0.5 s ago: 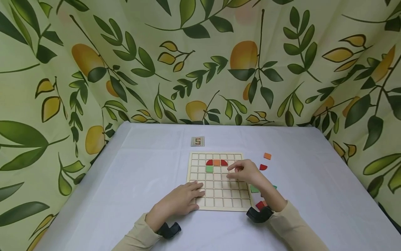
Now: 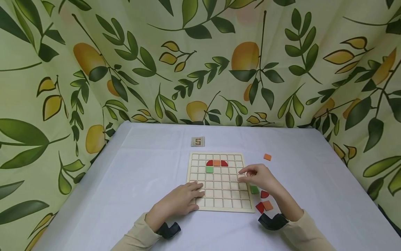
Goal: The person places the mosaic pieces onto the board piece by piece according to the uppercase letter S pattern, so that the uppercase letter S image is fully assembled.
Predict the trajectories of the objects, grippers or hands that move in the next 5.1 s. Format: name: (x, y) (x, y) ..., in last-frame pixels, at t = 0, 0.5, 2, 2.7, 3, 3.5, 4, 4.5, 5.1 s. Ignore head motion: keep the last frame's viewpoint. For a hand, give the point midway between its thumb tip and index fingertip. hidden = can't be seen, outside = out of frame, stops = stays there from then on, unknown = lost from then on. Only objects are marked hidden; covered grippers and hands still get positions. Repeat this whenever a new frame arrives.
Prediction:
dark green quarter-circle tile: hidden hidden (272, 188) (274, 186) (274, 186) (273, 183) (271, 183) (268, 183) (261, 182)
right hand: (241, 179) (253, 182) (272, 192) (279, 188) (280, 189) (278, 187) (275, 186) (273, 186) (265, 186)

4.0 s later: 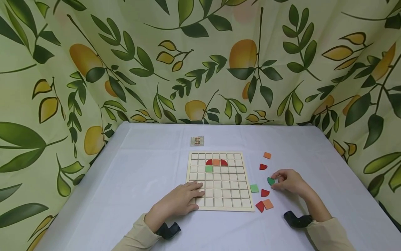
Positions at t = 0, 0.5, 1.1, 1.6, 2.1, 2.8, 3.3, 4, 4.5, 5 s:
dark green quarter-circle tile: (271, 181) (267, 182) (261, 181) (253, 181) (247, 181) (236, 179) (229, 179) (221, 178) (217, 178) (212, 177)
right hand: (275, 185) (273, 185) (265, 185) (257, 185) (250, 186) (239, 184) (232, 183) (224, 182) (220, 181) (215, 180)

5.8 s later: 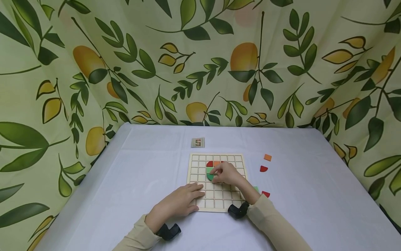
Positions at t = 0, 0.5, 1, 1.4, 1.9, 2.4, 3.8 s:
right hand: (213, 180) (213, 180) (213, 180) (214, 180) (219, 179) (229, 176) (268, 163)

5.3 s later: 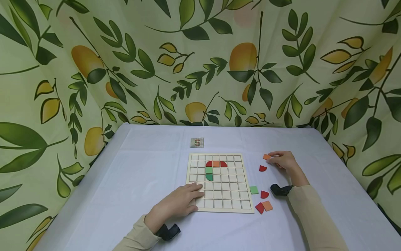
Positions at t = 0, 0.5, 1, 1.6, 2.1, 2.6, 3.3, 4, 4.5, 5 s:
orange square tile: (266, 157) (266, 157) (265, 158) (262, 158) (254, 159) (248, 161) (237, 167) (227, 173) (221, 177) (218, 176)
right hand: (272, 159) (273, 160) (271, 160) (268, 160) (259, 162) (252, 164) (241, 170) (230, 175) (224, 180) (221, 179)

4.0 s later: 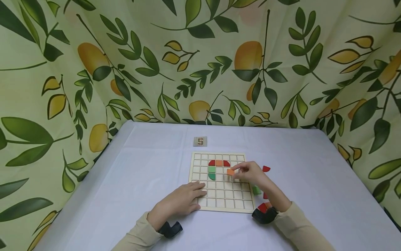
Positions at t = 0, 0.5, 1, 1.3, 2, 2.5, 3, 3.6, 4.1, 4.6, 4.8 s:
orange square tile: (231, 172) (224, 176) (221, 176) stops
right hand: (233, 175) (227, 179) (224, 178) (224, 179) (223, 180) (228, 179) (240, 178) (250, 183) (257, 191) (262, 201) (264, 205)

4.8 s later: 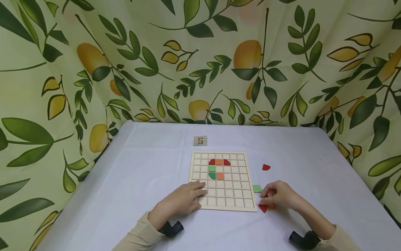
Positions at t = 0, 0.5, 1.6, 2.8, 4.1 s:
red quarter-circle tile: (263, 208) (262, 205) (261, 201) (258, 193) (243, 184)
right hand: (264, 203) (267, 209) (263, 205) (260, 198) (244, 187)

